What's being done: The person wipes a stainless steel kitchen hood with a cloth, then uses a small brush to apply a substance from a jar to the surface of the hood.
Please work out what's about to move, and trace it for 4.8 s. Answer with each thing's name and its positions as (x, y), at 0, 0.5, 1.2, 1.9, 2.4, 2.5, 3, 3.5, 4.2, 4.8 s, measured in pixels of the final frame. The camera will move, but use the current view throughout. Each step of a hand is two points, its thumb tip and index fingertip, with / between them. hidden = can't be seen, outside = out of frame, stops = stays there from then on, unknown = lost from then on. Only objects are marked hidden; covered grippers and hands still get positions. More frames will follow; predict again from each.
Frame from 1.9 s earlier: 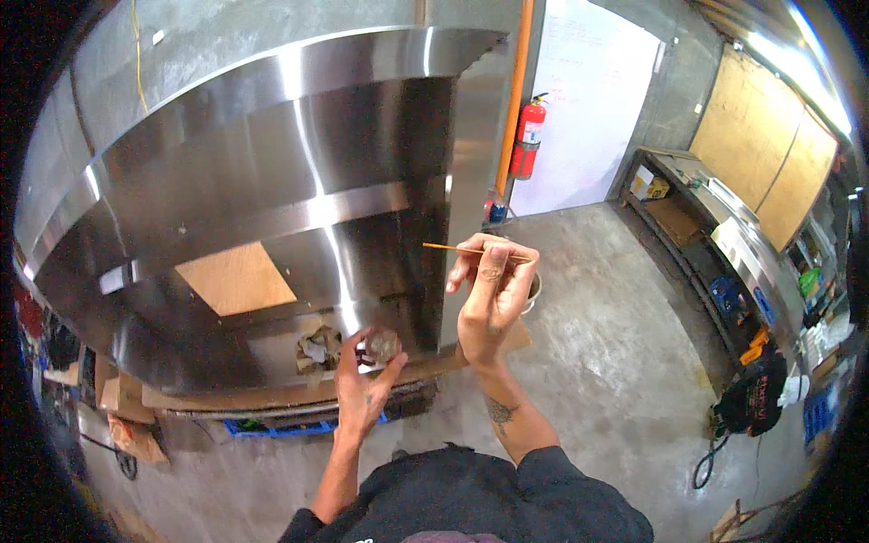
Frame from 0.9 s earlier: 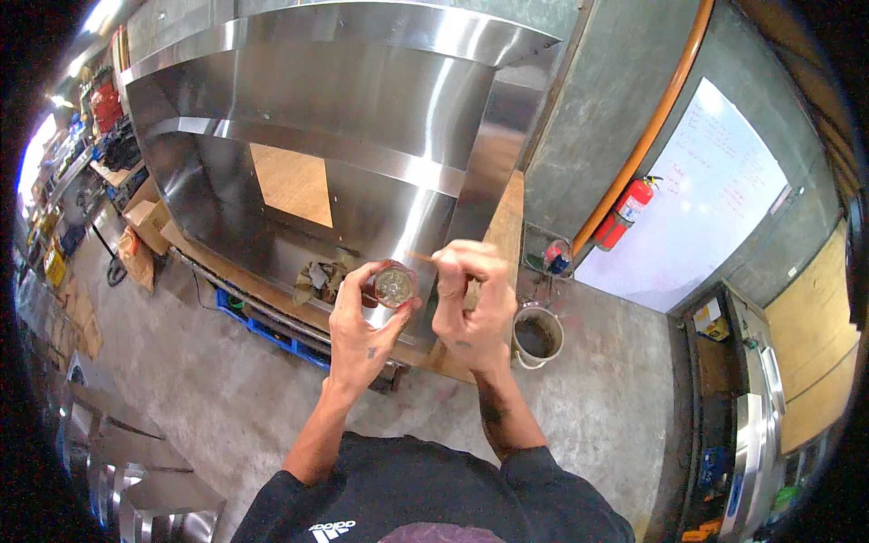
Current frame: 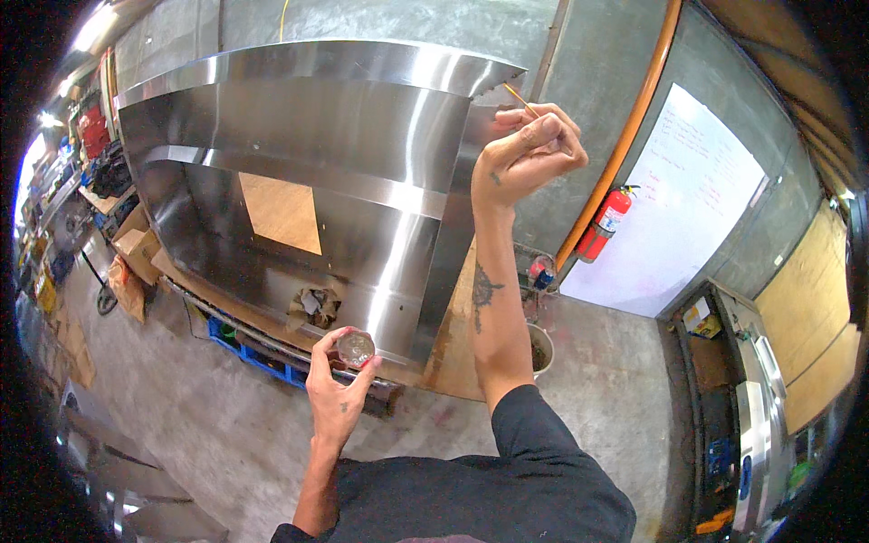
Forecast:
small round jar of paste: (356, 349) (363, 350) (361, 345) (371, 313) (369, 312) (371, 314) (371, 317) (368, 321) (351, 310) (378, 317)
thin orange-handled brush: (534, 113) (532, 109) (509, 155) (396, 304) (524, 120) (526, 114) (524, 114) (521, 115) (423, 265) (437, 279)
left hand: (375, 359)/(345, 330) (382, 360)/(353, 331) (380, 355)/(350, 326) (390, 330)/(358, 292) (388, 327)/(357, 291) (390, 328)/(359, 293) (386, 328)/(358, 298) (387, 335)/(356, 303) (377, 323)/(346, 290) (395, 330)/(363, 294)
right hand: (538, 114)/(553, 119) (536, 110)/(549, 119) (528, 171)/(535, 169) (389, 310)/(396, 302) (534, 135)/(547, 138) (537, 124)/(551, 128) (529, 119)/(542, 127) (519, 118)/(538, 123) (433, 261)/(445, 254) (443, 277)/(457, 270)

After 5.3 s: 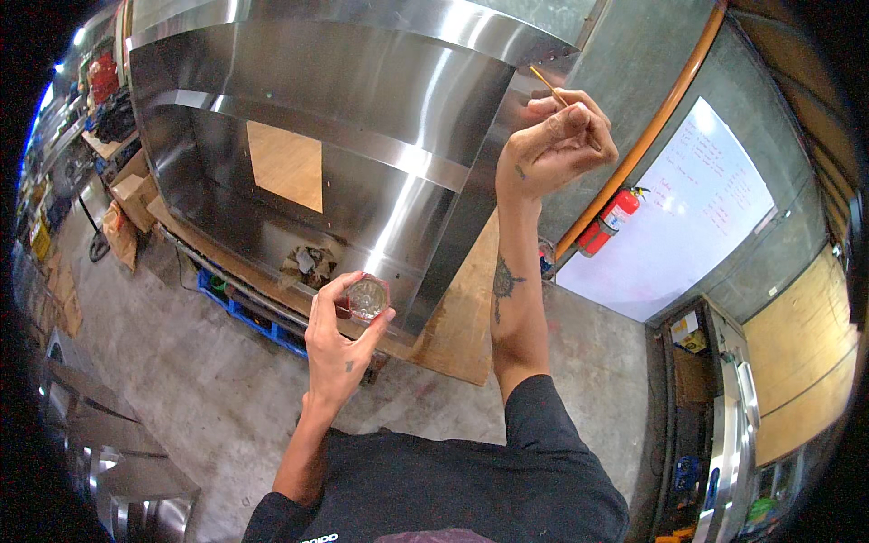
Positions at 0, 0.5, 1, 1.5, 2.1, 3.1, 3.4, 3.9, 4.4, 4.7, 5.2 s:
thin orange-handled brush: (561, 99) (558, 96) (559, 95) (448, 218) (405, 283) (547, 96) stops
right hand: (568, 106)/(580, 114) (564, 97)/(575, 107) (562, 97)/(573, 107) (463, 217)/(475, 215) (398, 278)/(408, 273) (549, 97)/(566, 109) (548, 98)/(564, 109) (548, 100)/(564, 113) (541, 95)/(559, 107) (544, 105)/(558, 116) (540, 102)/(555, 107)

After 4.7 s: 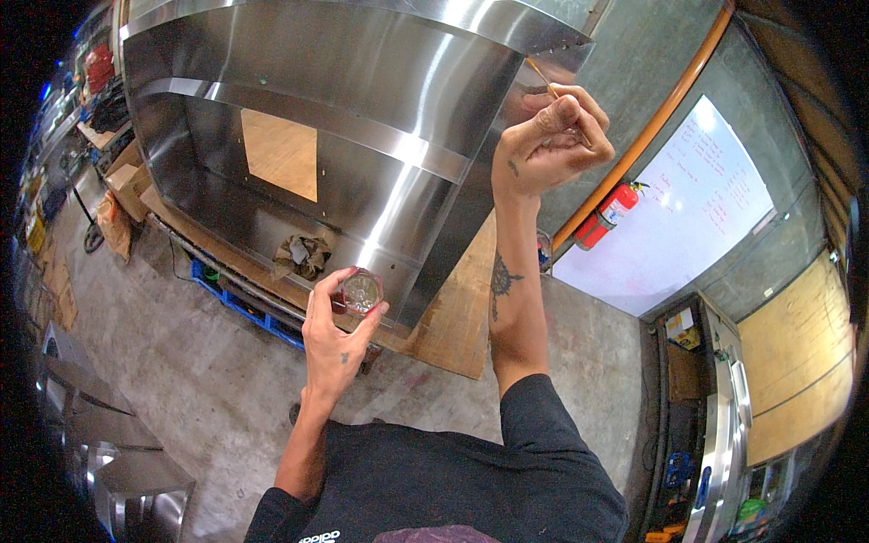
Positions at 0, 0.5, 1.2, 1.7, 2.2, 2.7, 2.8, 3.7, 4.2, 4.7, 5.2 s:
small round jar of paste: (361, 292) (361, 293) (360, 295) (380, 297) (414, 303) (375, 272) (365, 282) (332, 345) (330, 343) (333, 365) (322, 365)
thin orange-handled brush: (555, 94) (555, 91) (548, 118) (416, 305) (455, 315) (493, 338) (471, 361) (390, 388) (388, 404) (358, 426) (371, 426)
left hand: (377, 307)/(348, 271) (379, 309)/(350, 273) (378, 309)/(348, 272) (389, 314)/(369, 273) (419, 321)/(410, 279) (383, 293)/(374, 254) (368, 303)/(368, 267) (320, 342)/(347, 347) (314, 349)/(358, 335) (328, 374)/(352, 327) (311, 371)/(347, 356)
right hand: (554, 99)/(569, 111) (550, 95)/(566, 102) (559, 134)/(577, 138) (410, 312)/(421, 306) (449, 316)/(463, 313) (501, 340)/(495, 344) (479, 364)/(472, 367) (399, 394)/(392, 392) (393, 415)/(386, 414) (362, 439)/(357, 436) (374, 436)/(370, 434)

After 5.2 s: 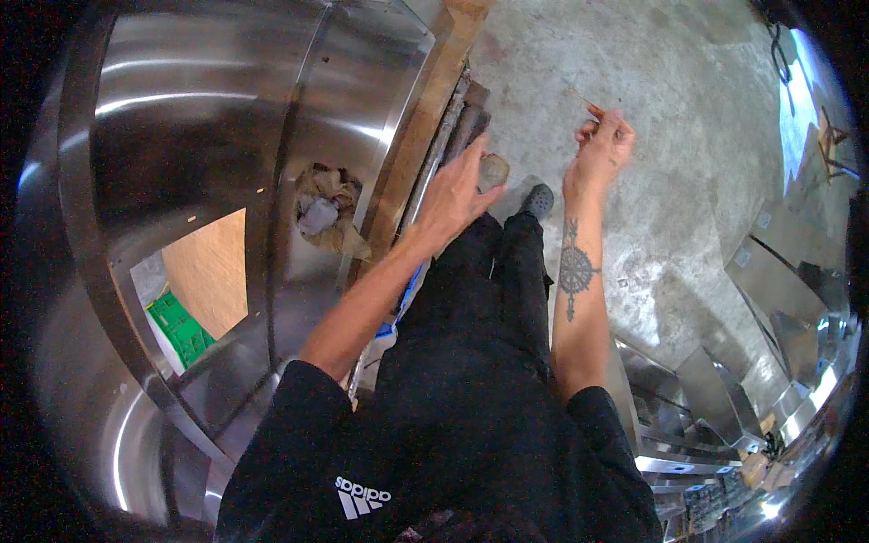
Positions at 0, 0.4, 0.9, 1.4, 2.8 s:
small round jar of paste: (492, 171) (443, 189) (436, 197) (435, 198) (438, 203)
thin orange-handled brush: (595, 110) (485, 52) (477, 49) stops
left hand: (501, 189)/(476, 131) (434, 206)/(452, 165) (434, 215)/(436, 182) stops
right hand: (613, 110)/(605, 115) (508, 44)/(500, 53) (497, 40)/(490, 48) (492, 40)/(485, 47) (491, 45)/(486, 53)

